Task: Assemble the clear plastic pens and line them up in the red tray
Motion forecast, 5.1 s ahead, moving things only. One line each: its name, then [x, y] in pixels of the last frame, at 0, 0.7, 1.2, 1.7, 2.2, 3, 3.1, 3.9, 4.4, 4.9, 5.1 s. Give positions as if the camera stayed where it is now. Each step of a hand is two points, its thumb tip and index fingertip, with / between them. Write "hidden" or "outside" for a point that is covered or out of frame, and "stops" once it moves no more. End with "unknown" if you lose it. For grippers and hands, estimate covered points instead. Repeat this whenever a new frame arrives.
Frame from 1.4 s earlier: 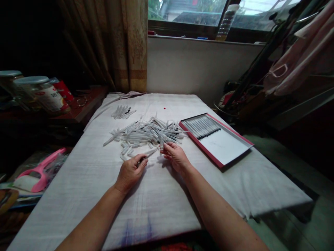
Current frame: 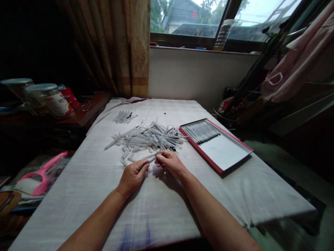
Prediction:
clear plastic pen: [151, 158] [201, 121] [197, 129] hidden hidden hidden hidden hidden hidden hidden hidden
clear plastic pen: hidden [161, 150] [161, 150] [161, 150] [161, 150] [133, 159] [132, 158] [141, 157] [144, 155] stops
thin pen refill: hidden hidden hidden hidden hidden hidden [153, 137] [160, 141] [151, 149] hidden hidden
left hand: [149, 164]/[151, 162] [149, 164]/[152, 164] [150, 163]/[152, 164] [149, 162]/[151, 163] [150, 163]/[153, 163] [131, 149]/[133, 151] [132, 149]/[134, 150] [145, 159]/[146, 155] stops
right hand: [154, 155]/[156, 157] [197, 120]/[195, 122] [193, 128]/[193, 127] [189, 126]/[188, 125] [161, 136]/[160, 135] [152, 148]/[148, 145] [154, 140]/[149, 135] [170, 129]/[168, 131] [151, 147]/[152, 138] [160, 148]/[156, 144] [178, 151]/[175, 149]

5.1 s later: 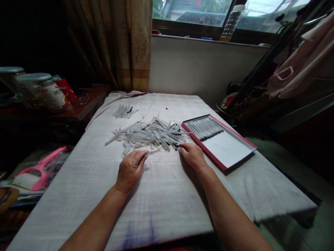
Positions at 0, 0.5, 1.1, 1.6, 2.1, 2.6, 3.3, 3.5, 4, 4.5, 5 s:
clear plastic pen: [147, 154] [149, 158] [152, 160] [152, 160] [153, 160] [152, 160] [153, 161] [153, 161] [153, 153] [143, 154] [141, 150]
small black pen end piece: [178, 147] [180, 145] [159, 157] [158, 159] [159, 158] [158, 159] [158, 159] [159, 159] hidden hidden hidden
left hand: [146, 157]/[149, 152] [148, 161]/[152, 155] [150, 162]/[154, 157] [150, 163]/[154, 159] [150, 163]/[154, 158] [151, 163]/[154, 158] [151, 163]/[155, 159] [151, 163]/[155, 158] [151, 161]/[152, 154] [141, 150]/[143, 151] [145, 152]/[145, 152]
right hand: [181, 148]/[177, 146] [180, 147]/[177, 145] [160, 160]/[157, 158] [159, 159]/[159, 165] [160, 161]/[158, 158] [160, 161]/[159, 161] [160, 162]/[159, 163] [159, 162]/[158, 161] [163, 154]/[163, 160] [156, 162]/[156, 166] [161, 142]/[160, 140]

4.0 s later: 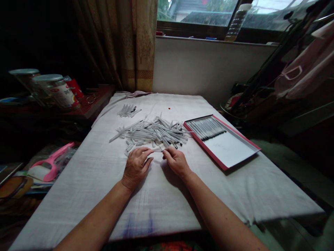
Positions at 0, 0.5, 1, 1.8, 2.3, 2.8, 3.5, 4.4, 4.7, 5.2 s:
clear plastic pen: [154, 151] [144, 151] [142, 147] [152, 153] [158, 155] [159, 160] [159, 154] [202, 125] [202, 125] hidden
clear pen cap: hidden hidden [161, 140] [169, 150] [167, 153] [164, 159] hidden hidden hidden hidden
left hand: [151, 158]/[153, 152] [142, 147]/[144, 148] [146, 148]/[146, 149] [151, 157]/[154, 152] [154, 161]/[157, 156] [154, 164]/[158, 161] [157, 159]/[159, 155] [153, 156]/[154, 153] stops
right hand: [163, 151]/[163, 157] [157, 160]/[156, 163] [162, 140]/[161, 139] [170, 151]/[168, 149] [169, 154]/[166, 152] [166, 160]/[161, 160] [158, 154]/[159, 154] [198, 123]/[198, 123] [199, 125]/[198, 123] [186, 124]/[185, 125]

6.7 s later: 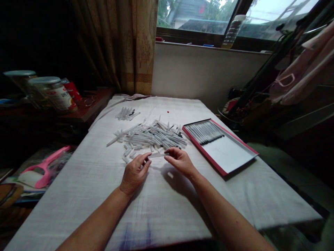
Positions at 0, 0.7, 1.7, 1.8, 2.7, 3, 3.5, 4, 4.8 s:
clear plastic pen: [157, 155] [146, 155] [147, 156] [147, 157] [143, 155] [147, 155] [149, 157] [150, 157] [154, 160]
thin pen refill: hidden [179, 132] [178, 142] [177, 143] [166, 148] hidden hidden hidden hidden
small black pen end piece: hidden hidden hidden hidden hidden [182, 149] [186, 148] [166, 156] [163, 159]
left hand: [149, 161]/[151, 154] [145, 158]/[146, 155] [147, 159]/[148, 155] [147, 159]/[149, 155] [143, 158]/[145, 154] [144, 159]/[146, 154] [148, 160]/[150, 156] [150, 162]/[153, 157] [150, 163]/[153, 160]
right hand: [164, 157]/[164, 154] [179, 133]/[177, 133] [173, 142]/[169, 143] [171, 144]/[166, 146] [174, 149]/[171, 150] [181, 151]/[182, 149] [187, 150]/[185, 150] [166, 158]/[164, 156] [163, 157]/[163, 164]

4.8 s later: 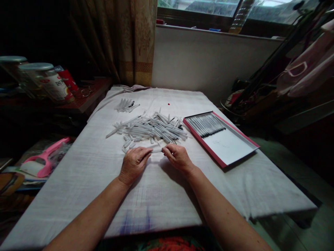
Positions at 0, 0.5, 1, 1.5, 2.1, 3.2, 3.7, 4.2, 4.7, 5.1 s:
clear plastic pen: [153, 151] [153, 150] [154, 151] [154, 150] [154, 152] [137, 144] [115, 135] [137, 145] [151, 150] [152, 152]
small black pen end piece: [162, 151] [163, 150] [163, 149] [164, 149] [162, 152] [150, 150] hidden hidden hidden hidden
clear pen cap: hidden hidden hidden hidden hidden hidden [138, 138] [154, 138] [162, 145] [158, 149]
left hand: [150, 154]/[153, 151] [150, 154]/[153, 150] [150, 154]/[152, 150] [150, 154]/[152, 150] [150, 155]/[153, 151] [134, 140]/[136, 142] [117, 134]/[121, 137] [140, 148]/[142, 144] [149, 156]/[153, 151] [150, 157]/[153, 153]
right hand: [162, 149]/[163, 155] [163, 150]/[164, 154] [163, 152]/[162, 149] [163, 152]/[163, 150] [162, 152]/[164, 158] [150, 149]/[151, 159] [140, 139]/[138, 136] [153, 138]/[154, 134] [161, 145]/[164, 145] [157, 151]/[158, 147]

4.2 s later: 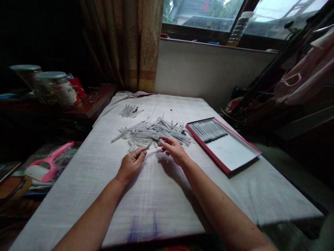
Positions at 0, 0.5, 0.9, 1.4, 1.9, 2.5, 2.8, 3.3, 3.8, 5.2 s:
clear plastic pen: [143, 150] [156, 155] [158, 157] [159, 158] [167, 146] [209, 122] [204, 126] [205, 128] [204, 126] hidden
clear pen cap: [159, 143] [167, 150] [164, 154] hidden hidden hidden hidden hidden hidden hidden
left hand: [146, 153]/[147, 149] [154, 161]/[158, 156] [155, 162]/[158, 158] [156, 163]/[158, 160] [154, 157]/[155, 155] [154, 158]/[156, 156] [154, 158]/[156, 156] [154, 159]/[156, 157] [153, 158]/[156, 157] [155, 160]/[157, 157]
right hand: [159, 143]/[159, 139] [167, 150]/[169, 150] [163, 156]/[163, 152] [162, 159]/[161, 157] [172, 144]/[172, 144] [211, 125]/[210, 126] [206, 129]/[206, 129] [206, 130]/[205, 129] [204, 127]/[204, 124] [175, 151]/[174, 152]

